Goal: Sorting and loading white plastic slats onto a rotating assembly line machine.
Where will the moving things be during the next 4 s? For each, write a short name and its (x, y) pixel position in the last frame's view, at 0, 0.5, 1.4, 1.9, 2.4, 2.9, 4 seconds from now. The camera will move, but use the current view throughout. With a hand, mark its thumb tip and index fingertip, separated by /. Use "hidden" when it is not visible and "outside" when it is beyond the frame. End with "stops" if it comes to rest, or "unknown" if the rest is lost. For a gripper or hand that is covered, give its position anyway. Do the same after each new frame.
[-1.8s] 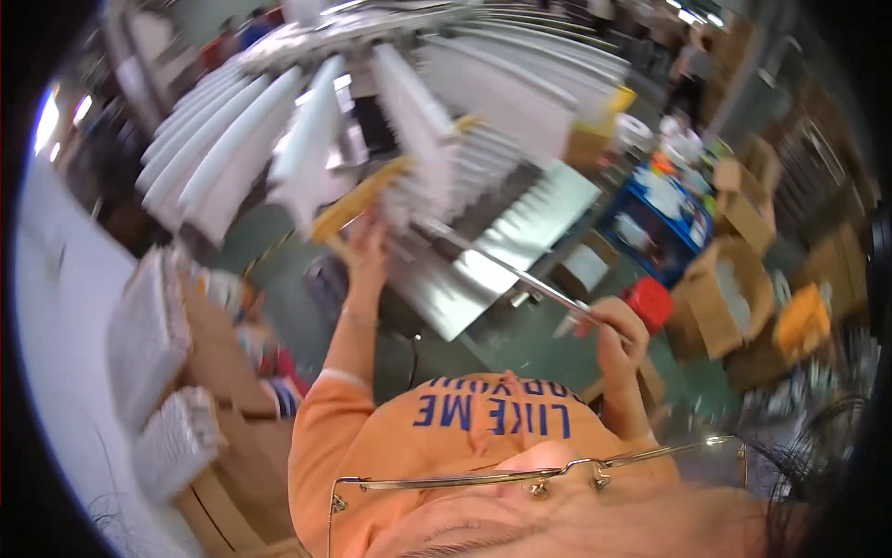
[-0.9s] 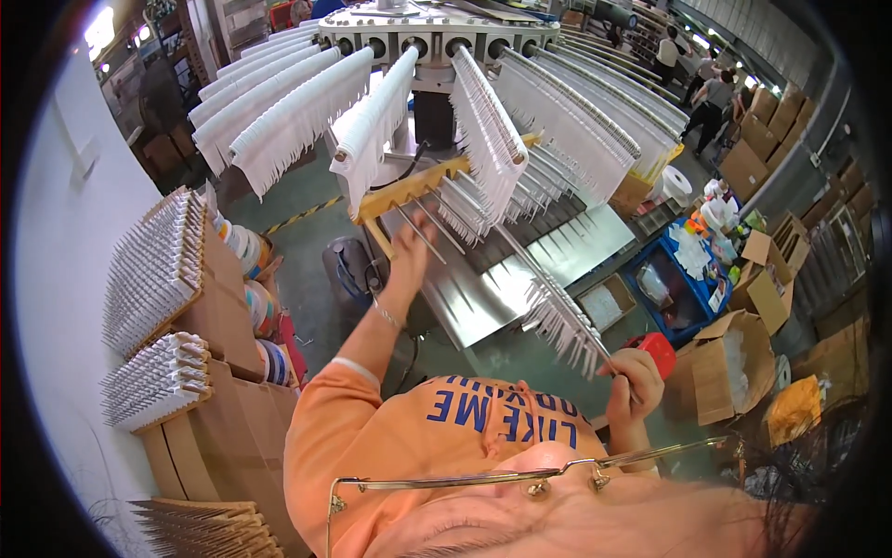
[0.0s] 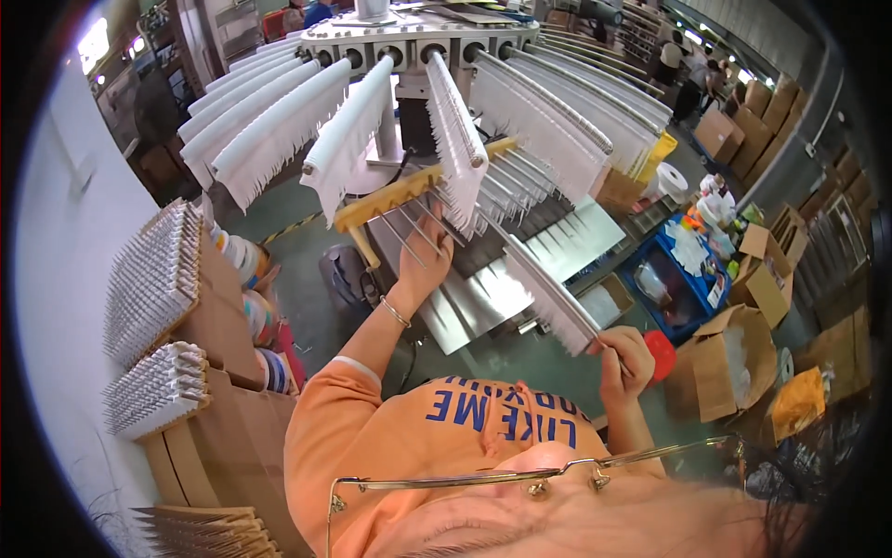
metal transfer rod: (544, 279) (517, 252) (646, 300) (686, 176) (677, 122) (671, 145) (642, 87)
bunch of white plastic slats: (549, 300) (496, 257) (624, 313) (661, 186) (649, 134) (651, 155) (616, 94)
left hand: (443, 240)/(440, 208) (442, 238)/(441, 196) (591, 267)/(599, 255) (639, 136)/(640, 133) (620, 99)/(622, 73) (623, 115)/(627, 97) (647, 198)/(659, 180)
right hand: (607, 345)/(600, 335) (583, 314)/(564, 302) (696, 318)/(697, 311) (733, 209)/(725, 207) (729, 151)/(719, 148) (717, 181)/(711, 178) (684, 106)/(674, 101)

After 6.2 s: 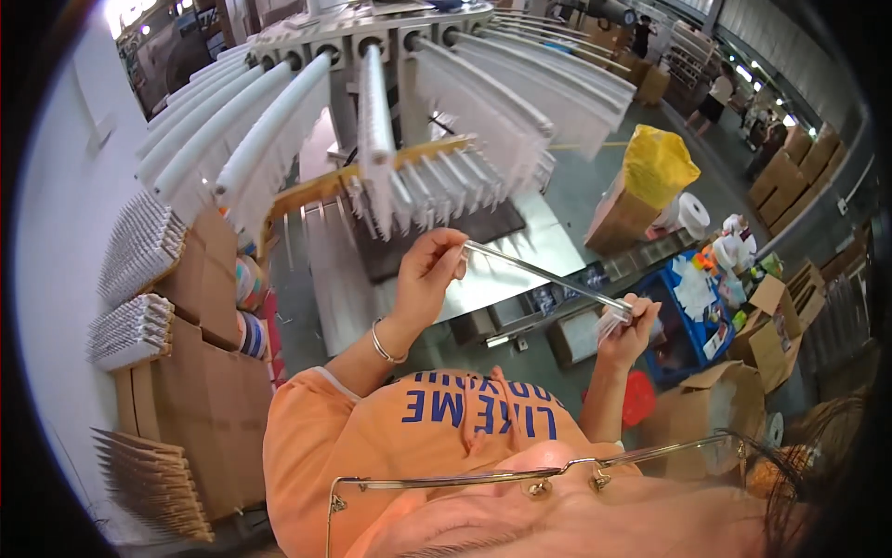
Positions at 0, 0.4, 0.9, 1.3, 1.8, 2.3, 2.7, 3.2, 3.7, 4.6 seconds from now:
metal transfer rod: (546, 275) (439, 318) (398, 298) (391, 298) (401, 303) (411, 289) (446, 295) (482, 308) (563, 336) (662, 173)
bunch of white plastic slats: hidden hidden hidden hidden hidden (387, 221) (485, 324) (494, 316) (548, 345) (637, 184)
left hand: (454, 255)/(460, 243) (418, 331)/(426, 319) (376, 215)/(370, 211) (366, 215)/(368, 215) (386, 265)/(382, 252) (360, 206)/(372, 205) (376, 217)/(386, 212) (409, 256)/(420, 240) (479, 286)/(492, 279) (614, 133)/(616, 125)
right hand: (658, 303)/(635, 315) (569, 365)/(537, 365) (452, 377)/(441, 362) (429, 362)/(424, 347) (438, 363)/(429, 351) (464, 364)/(458, 353) (505, 394)/(498, 386) (567, 390)/(563, 378) (639, 364)/(641, 357) (710, 208)/(701, 204)

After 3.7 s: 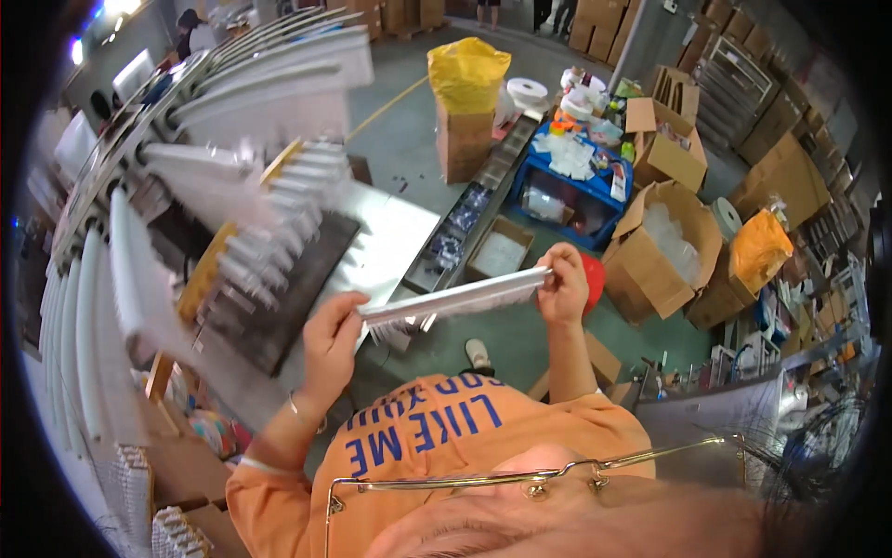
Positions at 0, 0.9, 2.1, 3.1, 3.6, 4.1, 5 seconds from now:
metal transfer rod: (457, 293) (462, 73) (301, 39) (352, 30) (486, 111) (369, 288) (309, 335)
bunch of white plastic slats: (457, 301) (445, 99) (295, 62) (293, 70) stops
left hand: (347, 308)/(353, 292) (387, 69)/(385, 59) (390, 240)/(388, 231) (359, 281)/(358, 274) (293, 345)/(290, 337) (235, 331)/(227, 315) (229, 265)/(230, 264)
right hand: (554, 263)/(550, 256) (533, 74)/(522, 76) (379, 8)/(368, 23) (423, 4)/(413, 21) (551, 99)/(545, 108) (482, 300)/(472, 298) (422, 371)/(410, 364)

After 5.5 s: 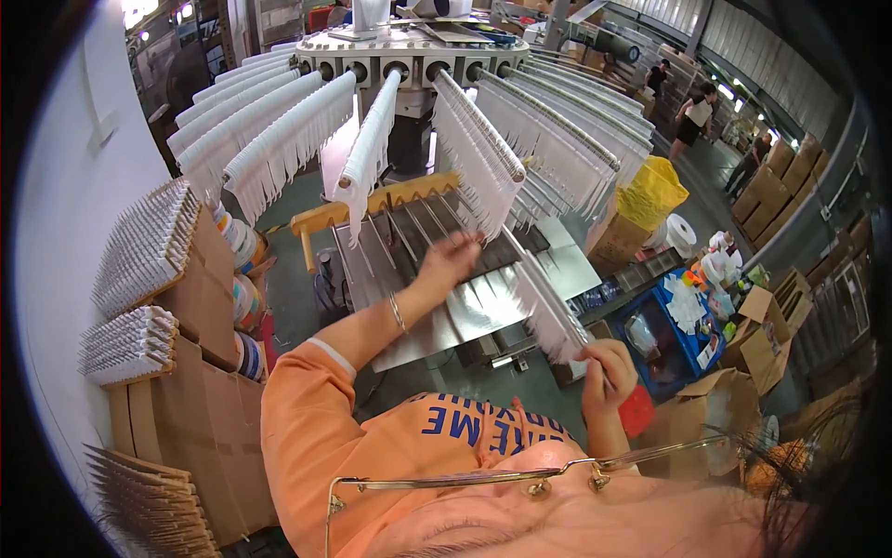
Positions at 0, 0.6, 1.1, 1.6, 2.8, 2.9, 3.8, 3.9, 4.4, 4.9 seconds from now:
metal transfer rod: (546, 286) (553, 284) (586, 313) (618, 323) (611, 343) (619, 347) (654, 280) (666, 263) (665, 145) (655, 125)
bunch of white plastic slats: (546, 307) (536, 288) (579, 322) (608, 331) (600, 348) (609, 348) (647, 288) (660, 271) (646, 151) (618, 129)
left hand: (477, 244)/(482, 236) (485, 237)/(491, 230) (521, 256)/(532, 247) (560, 275)/(573, 269) (628, 299)/(615, 290) (622, 292)/(613, 278) (614, 240)/(619, 240) (624, 226)/(629, 226) (624, 123)/(631, 109) (636, 158)/(644, 142)
right hand: (592, 353)/(588, 346) (609, 334)/(598, 326) (661, 364)/(655, 360) (682, 359)/(678, 354) (679, 387)/(675, 380) (680, 389)/(676, 381) (701, 311)/(697, 310) (704, 288)/(701, 288) (700, 176)/(693, 174) (687, 141)/(678, 136)

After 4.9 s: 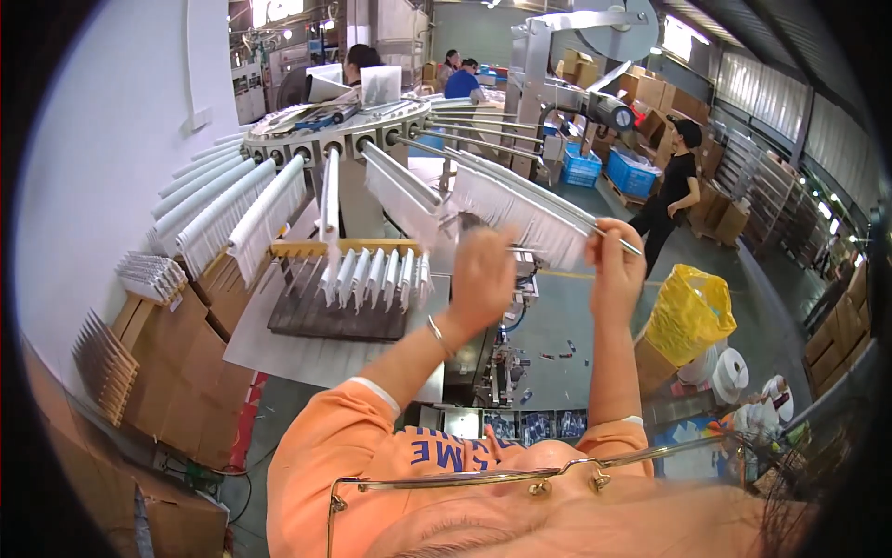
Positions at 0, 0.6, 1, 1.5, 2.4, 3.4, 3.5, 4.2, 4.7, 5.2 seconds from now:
metal transfer rod: (551, 204) (498, 170) (496, 168) (504, 172) (364, 372) (313, 351) (309, 343) (338, 371) (362, 356) (344, 384)
bunch of white plastic slats: (521, 213) (468, 166) (455, 165) (449, 172) stops
bunch of white plastic slats: hidden hidden hidden hidden (362, 279) (397, 401) (440, 394) (411, 381) (433, 363) (412, 380)
left hand: (505, 254)/(514, 229) (387, 367)/(395, 363) (312, 351)/(316, 348) (310, 340)/(314, 337) (334, 284)/(341, 274) (350, 280)/(361, 277) (360, 269)/(366, 268) (365, 310)/(369, 291) (361, 304)/(368, 280) (362, 303)/(368, 284)
right hand: (619, 231)/(606, 224) (582, 189)/(563, 191) (579, 183)/(555, 196) (594, 194)/(570, 207) (384, 459)/(383, 450) (313, 432)/(309, 419) (311, 421)/(308, 408) (341, 430)/(337, 421) (364, 435)/(362, 426) (347, 451)/(343, 439)

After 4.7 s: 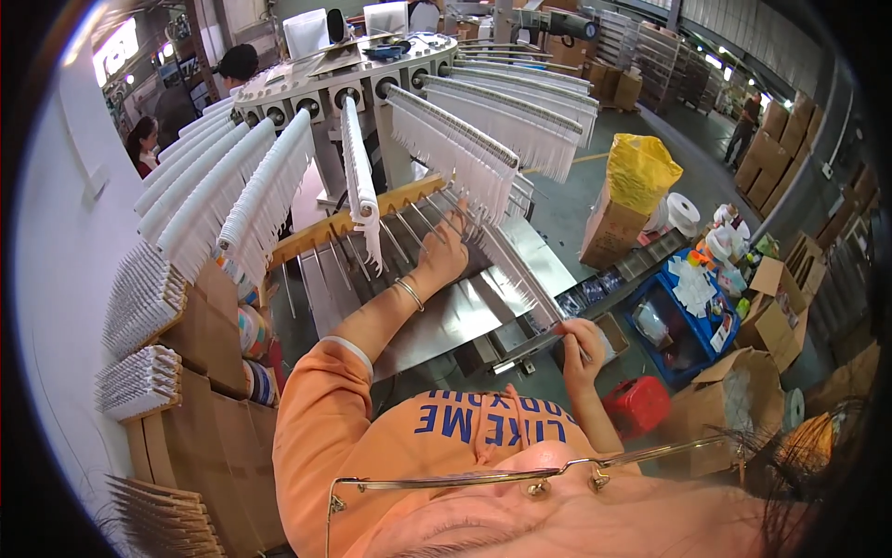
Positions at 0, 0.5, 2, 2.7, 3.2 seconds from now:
metal transfer rod: (523, 272) (553, 294) (626, 163) (556, 68) (534, 66)
bunch of white plastic slats: (513, 272) (536, 282) (588, 191) (470, 94) (468, 92)
left hand: (459, 241)/(455, 214) (458, 240)/(455, 218) (578, 153)/(578, 146) (595, 156)/(595, 141) (539, 263)/(538, 256)
right hand: (571, 334)/(566, 327) (599, 340)/(593, 332) (674, 182)/(667, 183) (590, 75)/(580, 72) (583, 66)/(572, 78)

